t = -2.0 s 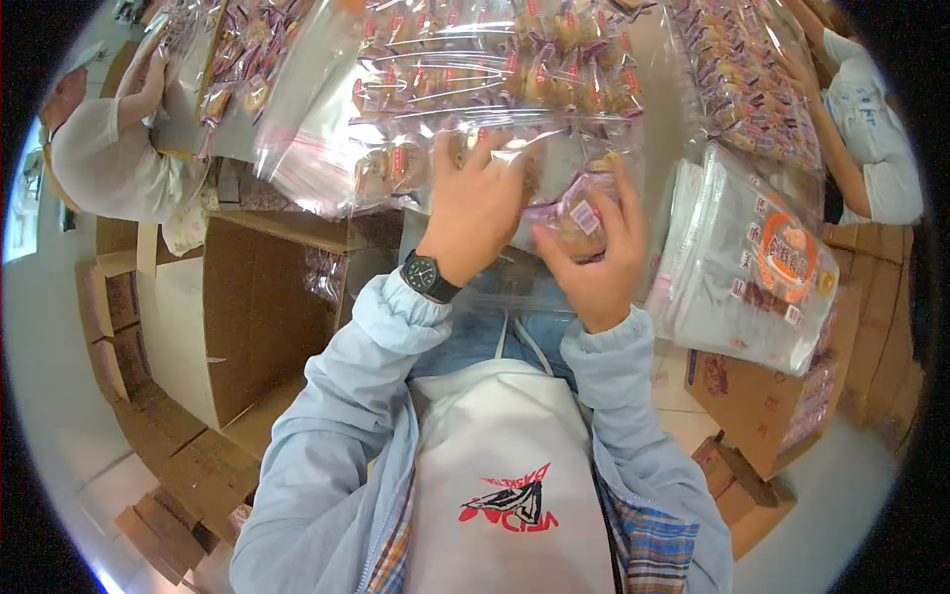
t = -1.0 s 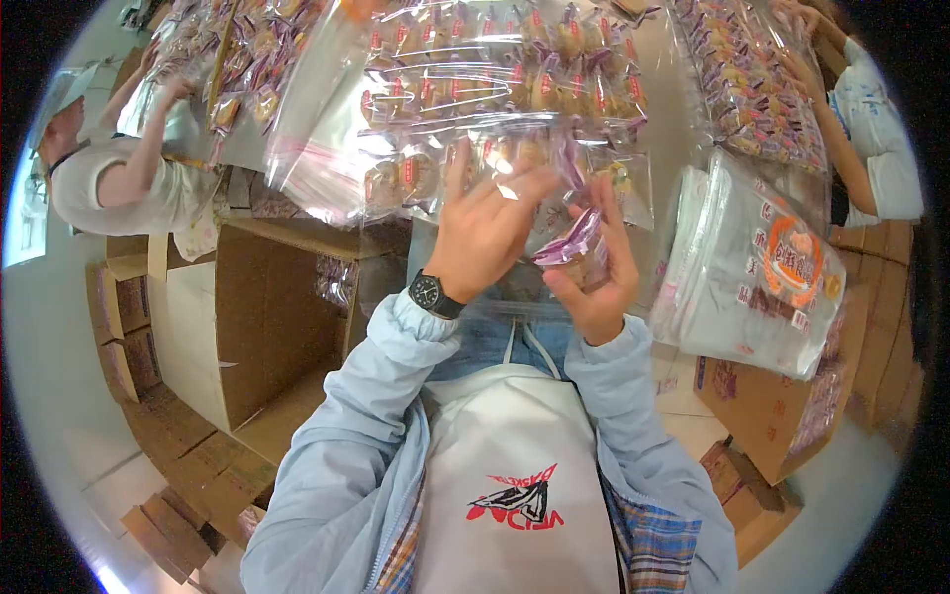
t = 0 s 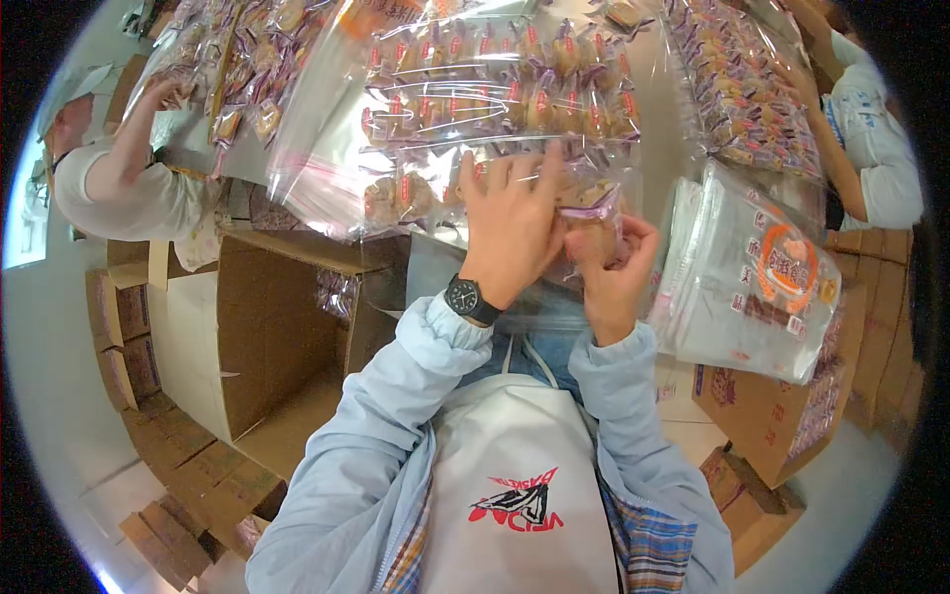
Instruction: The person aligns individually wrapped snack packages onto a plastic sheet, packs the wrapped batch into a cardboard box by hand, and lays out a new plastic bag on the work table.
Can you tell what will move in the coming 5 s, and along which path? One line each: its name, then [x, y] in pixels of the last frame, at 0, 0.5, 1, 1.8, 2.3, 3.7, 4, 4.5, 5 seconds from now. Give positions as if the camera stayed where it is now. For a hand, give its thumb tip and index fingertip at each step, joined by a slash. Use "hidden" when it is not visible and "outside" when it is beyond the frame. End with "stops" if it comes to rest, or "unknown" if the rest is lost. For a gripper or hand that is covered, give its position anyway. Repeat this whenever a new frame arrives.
purple-edged wrapped pastry: [591, 232] [604, 256] [580, 227] [592, 201] hidden hidden [599, 187] stops
left hand: [559, 226]/[567, 165] [561, 226]/[571, 185] [553, 229]/[571, 180] [568, 235]/[585, 178] [588, 237]/[596, 197] [640, 223]/[638, 171] [611, 284]/[617, 247] [595, 252]/[562, 211] [575, 242]/[577, 227]
right hand: [573, 236]/[620, 211] [584, 275]/[615, 246] [572, 242]/[583, 206] [626, 225]/[637, 202] [623, 230]/[640, 195] [650, 227]/[663, 210] [653, 215]/[661, 203] [613, 225]/[641, 185] [600, 222]/[621, 191]

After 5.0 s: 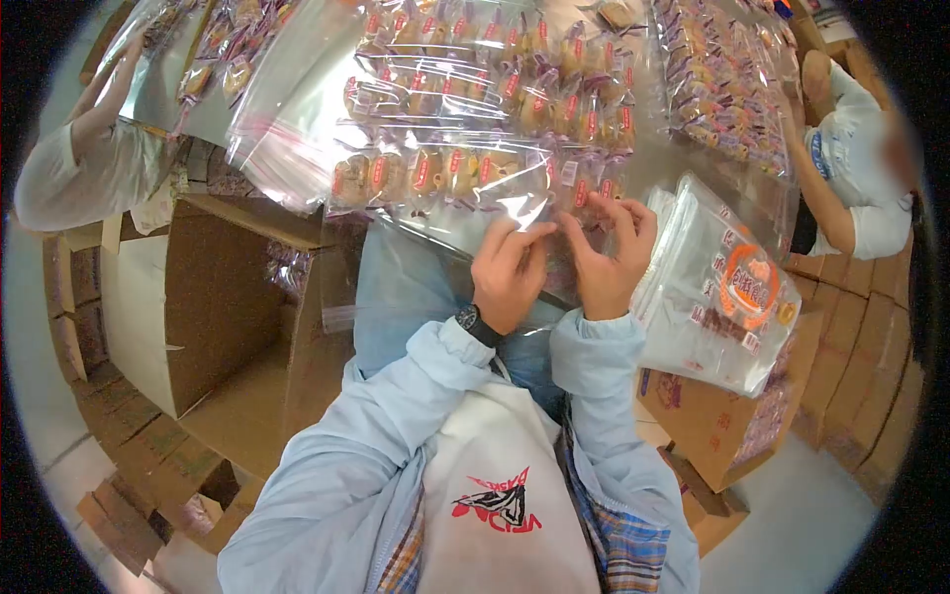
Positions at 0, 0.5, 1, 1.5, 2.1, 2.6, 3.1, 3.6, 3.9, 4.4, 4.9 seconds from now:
left hand: [541, 239]/[545, 226] [495, 253]/[497, 239] [448, 218]/[454, 183] [450, 219]/[452, 190] [455, 211]/[447, 187] [509, 266]/[520, 247] [520, 227]/[507, 180] [509, 211]/[496, 193] [517, 221]/[503, 190] [498, 221]/[487, 189] [510, 223]/[498, 179]
right hand: [568, 222]/[595, 193] [536, 294]/[548, 265] [496, 221]/[495, 184] [495, 235]/[494, 198] [512, 234]/[508, 194] [555, 242]/[585, 194] [541, 208]/[558, 190] [544, 232]/[582, 189] [519, 244]/[543, 197] [538, 225]/[562, 192] [566, 223]/[583, 213]

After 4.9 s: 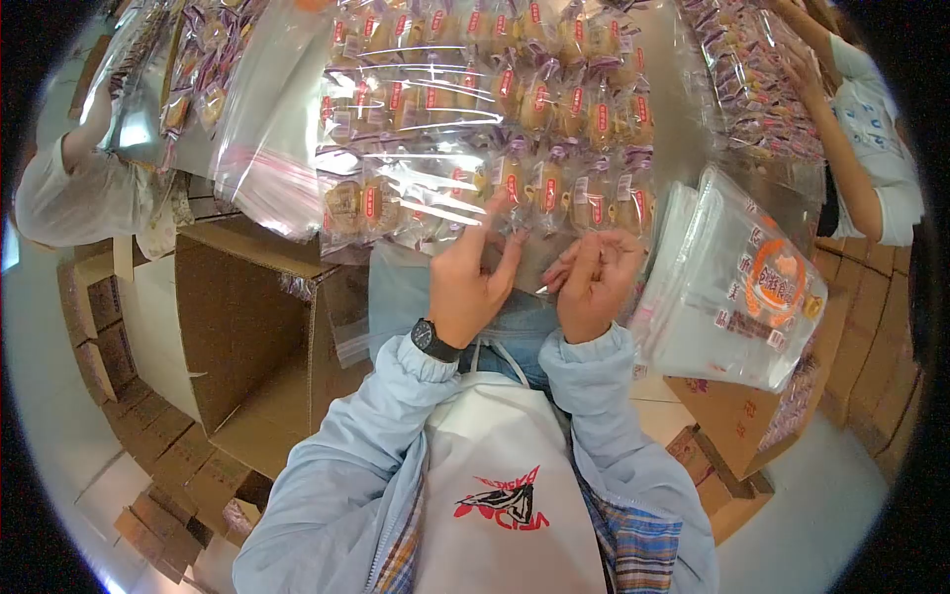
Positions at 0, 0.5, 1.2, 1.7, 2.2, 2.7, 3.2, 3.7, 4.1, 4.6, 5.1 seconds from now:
purple-edged wrapped pastry: hidden hidden hidden hidden hidden outside outside [493, 353] [499, 275] [515, 282] [485, 275]
purple-edged wrapped pastry: hidden hidden hidden hidden hidden hidden hidden [527, 366] [525, 295] [521, 314] [494, 308]
left hand: [518, 240]/[500, 194] [496, 248]/[478, 207] [452, 238]/[443, 227] [468, 232]/[442, 247] [477, 260]/[469, 244] [462, 235]/[452, 234] [451, 253]/[442, 245] [416, 255]/[376, 207] [410, 259]/[400, 246] [449, 263]/[445, 240] [451, 227]/[445, 200]
right hand: [580, 236]/[598, 222] [555, 277]/[589, 231] [699, 204]/[703, 188] outside outside outside outside [502, 385]/[520, 348] [513, 304]/[507, 260] [515, 315]/[525, 290] [480, 300]/[505, 264]

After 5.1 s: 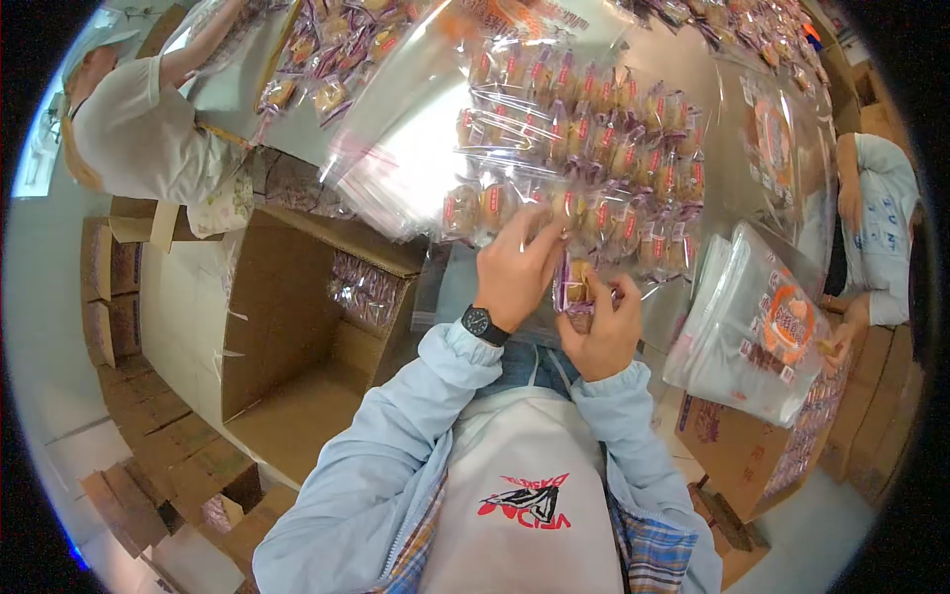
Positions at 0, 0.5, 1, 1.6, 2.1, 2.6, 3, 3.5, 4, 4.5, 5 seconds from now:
purple-edged wrapped pastry: [574, 285] [602, 278] [595, 285] [602, 291] [585, 310] [552, 285] [578, 271] [604, 280] [586, 253] [579, 232] hidden
purple-edged wrapped pastry: [579, 313] [607, 308] [604, 315] [617, 327] [602, 338] [571, 323] [568, 323] [618, 318] [595, 301] [588, 275] [588, 256]
left hand: [560, 239]/[563, 216] [548, 260]/[554, 243] [514, 267]/[514, 240] [555, 275]/[554, 242] [560, 261]/[563, 229] [501, 254]/[495, 250] [536, 268]/[539, 256] [565, 254]/[553, 219] [551, 250]/[551, 207] [557, 252]/[552, 228] [551, 250]/[564, 223]
right hand: [566, 308]/[594, 277] [596, 305]/[612, 263] [590, 315]/[599, 278] [591, 321]/[613, 301] [577, 339]/[597, 303] [551, 321]/[565, 251] [570, 304]/[603, 258] [584, 308]/[631, 291] [573, 291]/[590, 258] [594, 291]/[582, 245] [593, 268]/[590, 207]

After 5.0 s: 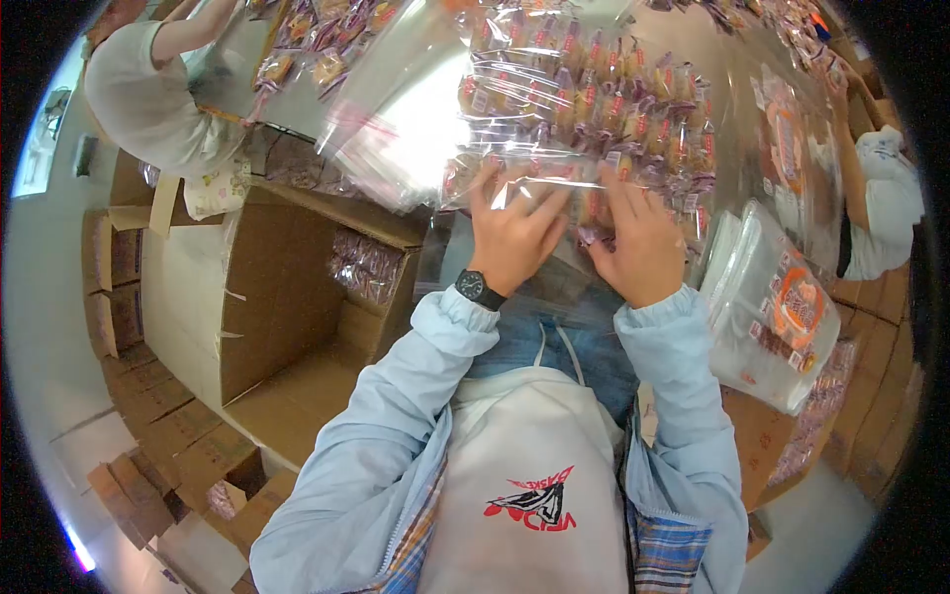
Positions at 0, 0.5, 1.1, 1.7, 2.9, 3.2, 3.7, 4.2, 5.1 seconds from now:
purple-edged wrapped pastry: [597, 226] [603, 217] [609, 224] [647, 280] [615, 211] [617, 197] hidden hidden hidden
left hand: [557, 219]/[571, 190] [566, 235]/[588, 196] [573, 221]/[587, 180] [572, 221]/[591, 168] [572, 215]/[583, 171] [570, 203]/[575, 171] [568, 208]/[575, 169] [628, 252]/[655, 223] [640, 229]/[656, 193]
right hand: [601, 239]/[599, 173] [600, 230]/[610, 173] [604, 238]/[611, 191] [644, 294]/[672, 247] [601, 225]/[600, 177] [614, 205]/[616, 167] [608, 224]/[605, 183] [674, 265]/[679, 237] [663, 252]/[672, 217]

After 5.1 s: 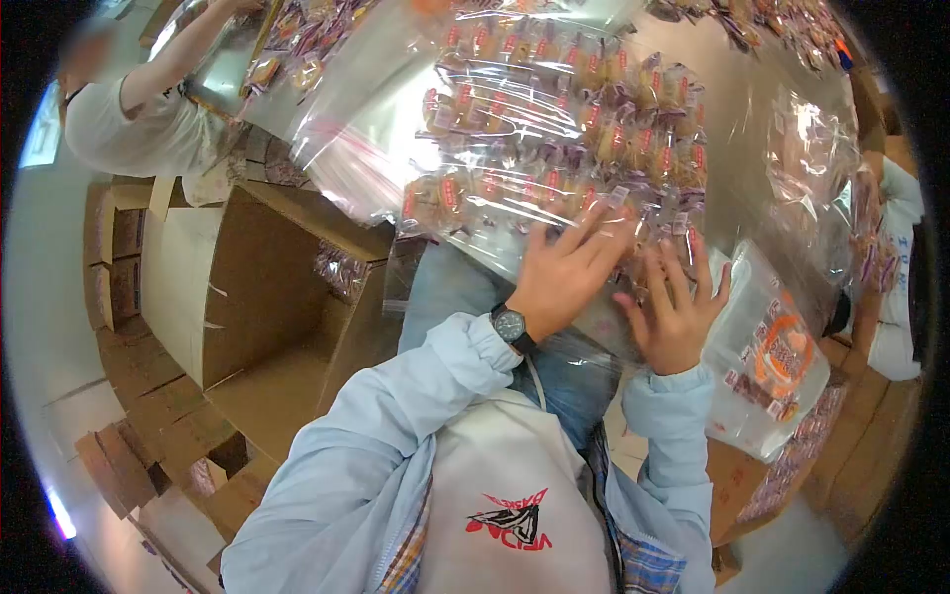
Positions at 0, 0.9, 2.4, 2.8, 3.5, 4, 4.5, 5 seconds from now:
left hand: [606, 264]/[627, 227] [597, 256]/[618, 226] [539, 251]/[554, 213] [540, 244]/[562, 215] [626, 264]/[655, 225] [621, 257]/[632, 239] [630, 259]/[661, 229] [628, 249]/[651, 213]
right hand: [631, 291]/[644, 255] [631, 264]/[649, 240] [625, 277]/[654, 237] [619, 275]/[654, 241] [642, 293]/[665, 239] [658, 283]/[666, 253] [656, 278]/[661, 245] [674, 269]/[662, 228]

